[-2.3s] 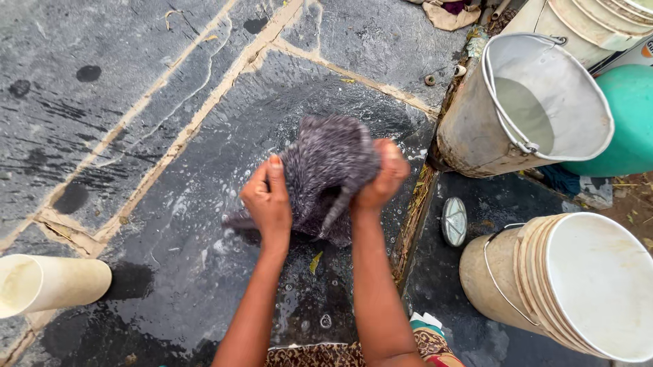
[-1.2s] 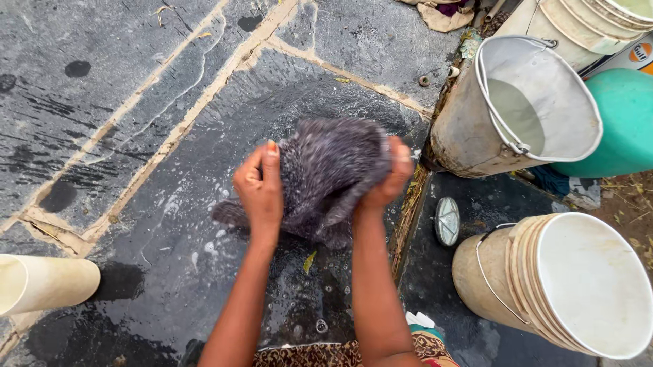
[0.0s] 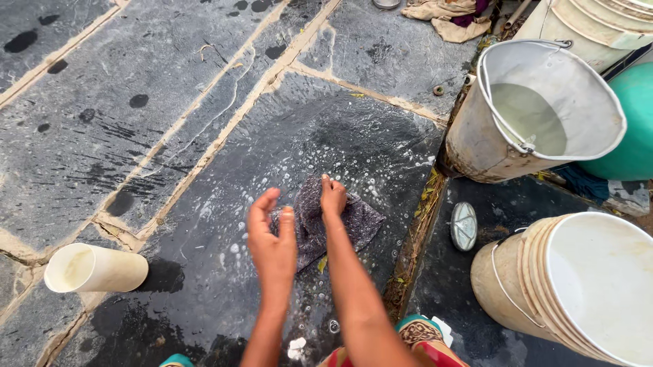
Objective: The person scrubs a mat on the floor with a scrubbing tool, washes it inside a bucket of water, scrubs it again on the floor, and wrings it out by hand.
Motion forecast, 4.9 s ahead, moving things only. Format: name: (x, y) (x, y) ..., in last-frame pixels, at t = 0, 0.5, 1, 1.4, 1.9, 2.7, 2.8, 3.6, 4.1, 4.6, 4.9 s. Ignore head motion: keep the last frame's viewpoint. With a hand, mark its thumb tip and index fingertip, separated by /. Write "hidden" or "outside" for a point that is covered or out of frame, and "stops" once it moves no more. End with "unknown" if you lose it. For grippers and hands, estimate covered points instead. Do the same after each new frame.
purple-gray speckled mat: (321, 222) (310, 215) (318, 209) (316, 210) (316, 210) (337, 192) (337, 194) (343, 218) (331, 225) (342, 218) (315, 187)
left hand: (289, 209)/(275, 193) (293, 239)/(286, 233) (294, 247)/(283, 236) (295, 249)/(283, 232) (299, 248)/(282, 225) (285, 191)/(279, 195) (280, 184)/(273, 186) (321, 234)/(312, 203) (311, 226)/(303, 221) (331, 199)/(321, 206) (375, 187)/(356, 180)
right hand: (324, 173)/(326, 188) (339, 175)/(336, 190) (388, 156)/(385, 157) (361, 209)/(362, 207) (342, 244)/(370, 221) (387, 154)/(388, 163) (392, 147)/(396, 154) (413, 174)/(416, 176) (339, 227)/(366, 203) (374, 228)/(392, 247) (386, 201)/(357, 195)

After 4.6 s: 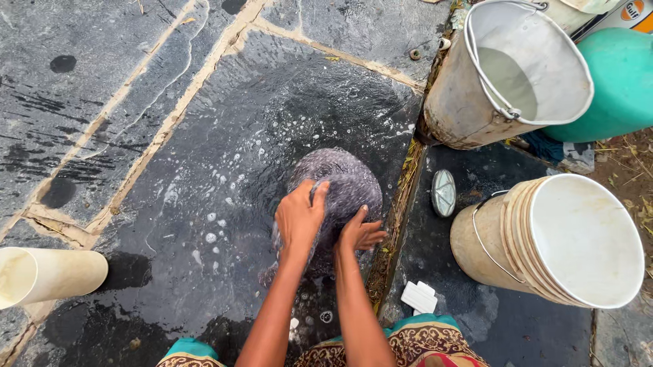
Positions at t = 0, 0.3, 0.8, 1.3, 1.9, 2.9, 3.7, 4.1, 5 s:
purple-gray speckled mat: (333, 199) (311, 173) (323, 171) (336, 170) (508, 103) (346, 149) (334, 141) (328, 153) (423, 136)
left hand: (326, 184)/(314, 191) (387, 178)/(364, 170) (296, 205)/(286, 198) (326, 204)/(294, 194) (435, 165)/(415, 130) (359, 204)/(348, 192) (328, 218)/(339, 210) (294, 220)/(291, 219) (431, 169)/(417, 131)
right hand: (363, 205)/(382, 223) (384, 183)/(353, 177) (327, 207)/(322, 208) (336, 195)/(324, 197) (464, 143)/(483, 119) (359, 185)/(357, 183) (313, 209)/(320, 162) (339, 180)/(359, 173) (432, 158)/(444, 132)

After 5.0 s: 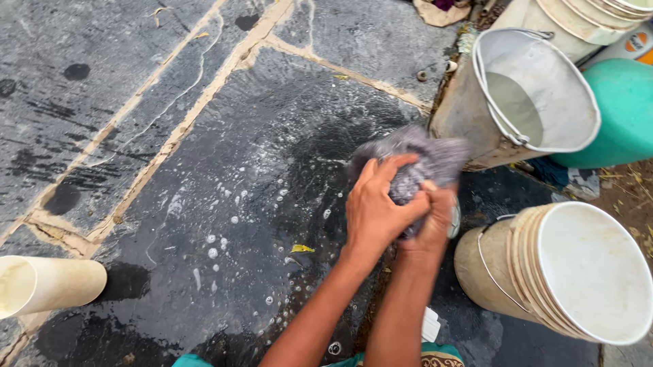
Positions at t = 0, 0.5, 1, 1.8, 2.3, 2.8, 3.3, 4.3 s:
purple-gray speckled mat: (410, 165) (339, 172) (335, 173) (375, 183) (368, 140) (324, 171) (320, 173) (429, 121)
left hand: (417, 197)/(405, 160) (304, 223)/(320, 220) (303, 218)/(281, 214) (379, 242)/(367, 192) (330, 225)/(310, 213) (311, 235)/(289, 216) (311, 236)/(286, 213) (350, 181)/(355, 172)
right hand: (418, 186)/(430, 162) (301, 212)/(308, 184) (335, 207)/(359, 206) (377, 210)/(366, 194) (340, 183)/(349, 149) (317, 202)/(332, 184) (319, 208)/(318, 214) (351, 163)/(382, 131)

